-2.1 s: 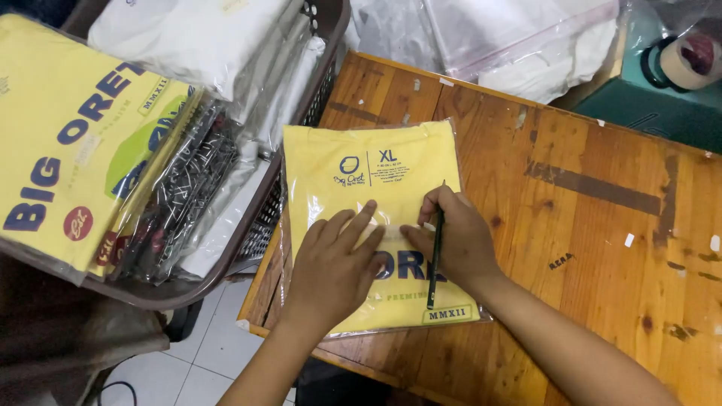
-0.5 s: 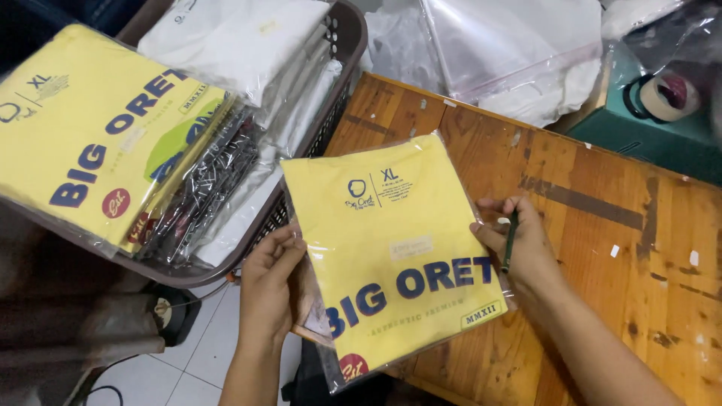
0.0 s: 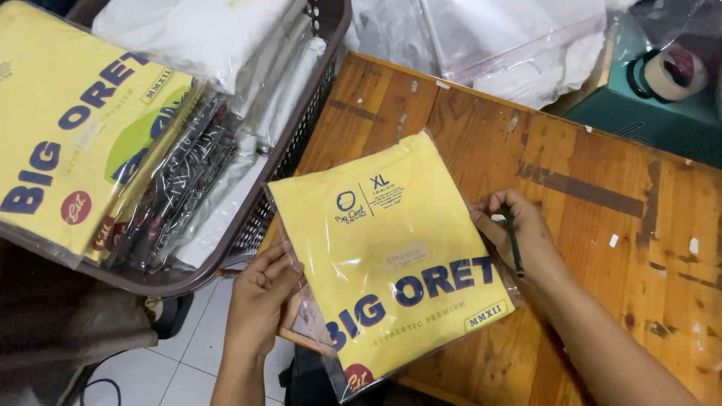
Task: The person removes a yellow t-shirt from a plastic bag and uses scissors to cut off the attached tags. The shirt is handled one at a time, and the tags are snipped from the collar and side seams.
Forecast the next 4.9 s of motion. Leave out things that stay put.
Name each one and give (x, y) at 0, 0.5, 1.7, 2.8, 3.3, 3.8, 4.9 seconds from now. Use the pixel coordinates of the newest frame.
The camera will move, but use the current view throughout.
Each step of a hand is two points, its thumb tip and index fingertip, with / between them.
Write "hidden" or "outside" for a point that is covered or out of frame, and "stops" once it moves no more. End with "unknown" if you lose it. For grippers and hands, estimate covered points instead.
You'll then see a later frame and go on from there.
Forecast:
yellow t-shirt in labeled clear bag: (390, 262) (396, 265) (111, 129) (75, 133) (75, 133) (75, 133) hidden
dark green pen: (513, 241) (520, 229) (100, 6) (286, 233) (464, 281) (495, 324) (710, 164)
left hand: (300, 265)/(292, 242) (296, 260)/(298, 244) outside (211, 271)/(182, 239) (400, 286)/(409, 285) (487, 345)/(491, 339) (447, 287)/(445, 292)
right hand: (470, 211)/(490, 216) (468, 208)/(495, 206) (78, 22)/(93, 2) (270, 207)/(284, 195) (442, 281)/(437, 295) (474, 313)/(482, 283) (697, 164)/(692, 146)

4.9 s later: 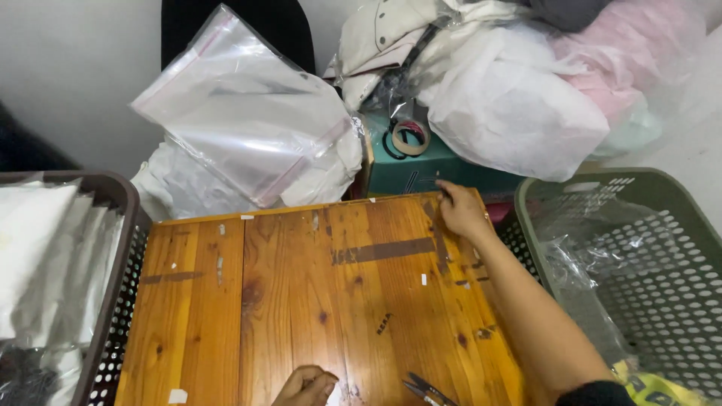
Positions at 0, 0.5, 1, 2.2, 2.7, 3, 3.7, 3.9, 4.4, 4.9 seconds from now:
dark green pen: (444, 194) hidden hidden (441, 158) stops
clear plastic bag: (660, 388) (660, 388) (660, 388) (660, 388) (660, 388) (660, 388) (660, 388) (660, 388) (664, 403) (663, 384)
right hand: (442, 195)/(436, 182) (434, 149)/(436, 139) (433, 156)/(435, 155) (479, 312)/(470, 310) (496, 312)/(488, 309) (492, 312)/(489, 311) (510, 319)/(508, 309) (617, 338)/(610, 326) outside outside/(700, 401)

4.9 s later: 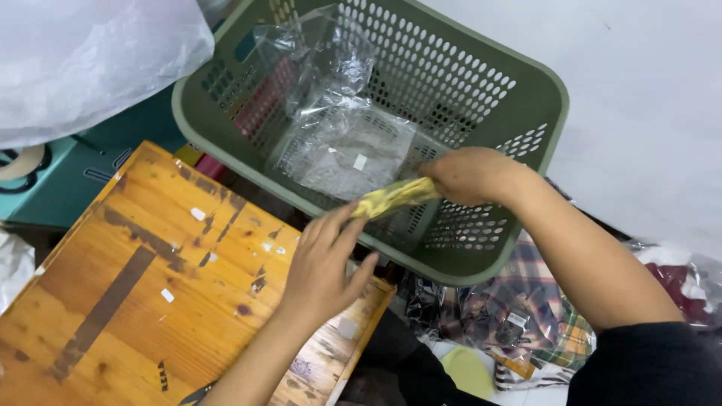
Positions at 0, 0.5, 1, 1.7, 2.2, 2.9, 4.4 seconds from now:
yellow BIG ORET t-shirt: (395, 196) (379, 189) (142, 360) outside outside outside outside
clear plastic bag: (398, 196) (403, 191) (169, 321) outside outside outside outside
left hand: (373, 254)/(366, 217) (374, 207)/(364, 165) outside outside outside outside outside
right hand: (439, 185)/(429, 183) (490, 241)/(427, 153) (339, 288)/(310, 217) outside outside outside outside

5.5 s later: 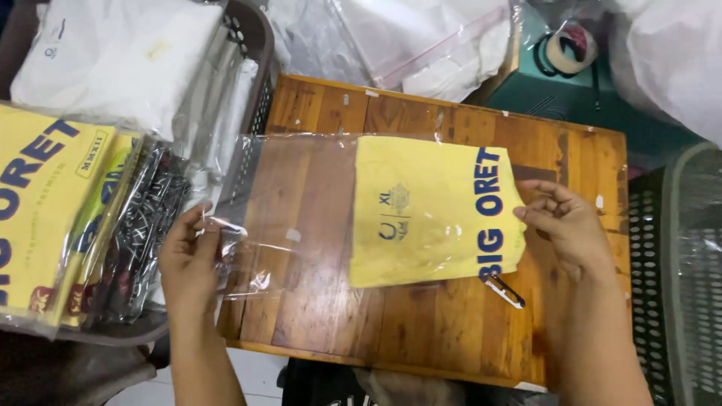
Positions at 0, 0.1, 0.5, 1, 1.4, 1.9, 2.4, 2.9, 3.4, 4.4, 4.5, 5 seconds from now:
yellow BIG ORET t-shirt: (434, 211) (463, 214) (486, 216) (606, 210) (471, 235) (383, 232) (397, 229) (406, 236) (407, 235) (410, 239) (411, 241) (427, 246)
clear plastic bag: (327, 214) (322, 219) (306, 214) (323, 212) (303, 216) stops
left hand: (214, 226)/(206, 205) (209, 232)/(201, 211) (190, 230)/(159, 199) (388, 266)/(380, 224) (319, 237)/(382, 222) (350, 251)/(354, 242) (313, 256)/(306, 233) (315, 267)/(307, 244) (310, 261)/(309, 246) (316, 248)/(326, 238) (328, 234)/(340, 221) (437, 235)/(430, 204)
right hand: (518, 212)/(523, 186) (545, 215)/(554, 190) (535, 215)/(549, 211) (662, 222)/(630, 183) (573, 239)/(537, 200) (418, 221)/(416, 181) (399, 304)/(374, 296) (363, 292)/(357, 279) (335, 264)/(333, 259) (363, 269)/(359, 261) (381, 261)/(378, 249) (516, 238)/(505, 228)

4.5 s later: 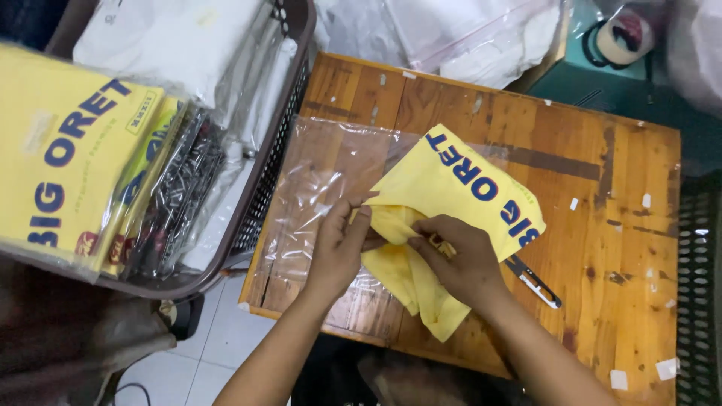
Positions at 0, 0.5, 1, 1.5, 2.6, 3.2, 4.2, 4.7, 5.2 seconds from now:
yellow BIG ORET t-shirt: (449, 220) (466, 225) (470, 229) (462, 226) (454, 219) (458, 217) (465, 215) stops
metal thread snips: (534, 282) (534, 282) (548, 282) hidden hidden (505, 243) (488, 246) stops
left hand: (363, 206)/(375, 195) (478, 214)/(472, 182) (497, 245)/(478, 179) (488, 234)/(495, 208) (483, 235)/(490, 225) (492, 238)/(495, 227) (496, 242)/(496, 234) stops
right hand: (415, 239)/(413, 227) (564, 224)/(551, 214) (551, 291)/(552, 274) (495, 236)/(544, 246) (495, 228)/(527, 256) (533, 220)/(533, 259) (513, 224)/(516, 256) (513, 223)/(513, 254) (506, 225)/(510, 256)

